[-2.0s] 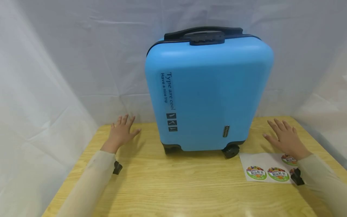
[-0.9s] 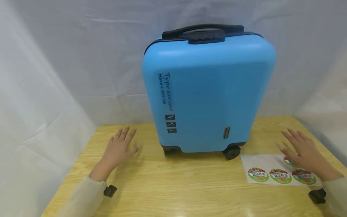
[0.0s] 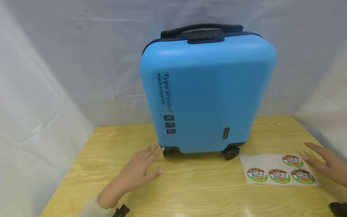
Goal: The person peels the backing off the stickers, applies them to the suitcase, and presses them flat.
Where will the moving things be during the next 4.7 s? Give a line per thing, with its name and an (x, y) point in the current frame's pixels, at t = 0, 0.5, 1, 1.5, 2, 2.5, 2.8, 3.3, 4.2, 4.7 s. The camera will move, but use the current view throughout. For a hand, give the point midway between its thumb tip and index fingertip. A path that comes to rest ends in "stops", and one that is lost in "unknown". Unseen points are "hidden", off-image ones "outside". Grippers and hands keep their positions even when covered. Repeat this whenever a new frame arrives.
white sticker backing sheet: (278, 169) (278, 169) (278, 169) (278, 169) (277, 169) (274, 169) (271, 171) (259, 180) (215, 190) (197, 191)
oval fruit sticker: (293, 161) (293, 161) (293, 161) (293, 161) (292, 161) (289, 160) (286, 163) (276, 171) (235, 180) (216, 180)
left hand: (159, 157) (186, 167) (222, 170) (248, 169) (257, 166) (252, 169) (244, 177) (232, 182) (189, 191) (172, 189)
right hand: (295, 147) (296, 155) (291, 158) (286, 160) (288, 163) (283, 165) (281, 168) (272, 177) (231, 188) (212, 187)

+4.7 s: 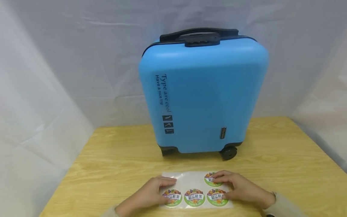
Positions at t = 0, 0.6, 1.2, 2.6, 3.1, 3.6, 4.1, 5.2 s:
white sticker backing sheet: (195, 189) (193, 190) (193, 189) (191, 191) (190, 192) stops
oval fruit sticker: (214, 179) (212, 179) (212, 179) (212, 180) (211, 181) (211, 182) (209, 183) (208, 184)
left hand: (171, 188) (169, 186) (186, 176) (207, 175) (209, 176) stops
right hand: (210, 186) (210, 178) (213, 172) (213, 171) (211, 170) (211, 171) (209, 172) (208, 173)

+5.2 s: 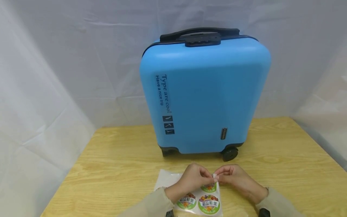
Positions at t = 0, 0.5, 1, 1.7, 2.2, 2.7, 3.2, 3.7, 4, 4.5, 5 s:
oval fruit sticker: (209, 185) (209, 185) (210, 186) (209, 185) (205, 183) (202, 181) (196, 179) (192, 178) (191, 176) (190, 171) (196, 165)
left hand: (210, 178) (210, 180) (210, 181) (208, 180) (202, 178) (194, 175) (186, 172) (182, 171) (180, 169) (179, 167) (184, 162)
right hand: (209, 174) (208, 174) (208, 175) (209, 174) (209, 173) (210, 172) (212, 170) (212, 170) (212, 169) (212, 167) (201, 168)

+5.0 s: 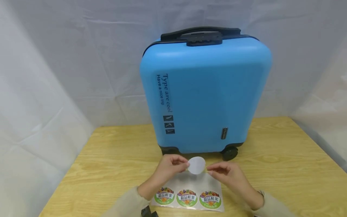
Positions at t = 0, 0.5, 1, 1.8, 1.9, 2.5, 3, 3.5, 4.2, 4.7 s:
oval fruit sticker: (196, 165) (199, 163) (198, 160) (197, 160) (197, 160) (200, 158) (199, 155) (200, 148) (198, 135) (199, 125)
left hand: (184, 162) (187, 160) (191, 160) (195, 161) (194, 160) (185, 157) (183, 153) (184, 146) (182, 134) (183, 124)
right hand: (202, 168) (195, 167) (193, 164) (196, 163) (196, 162) (204, 159) (203, 155) (204, 147) (204, 135) (205, 126)

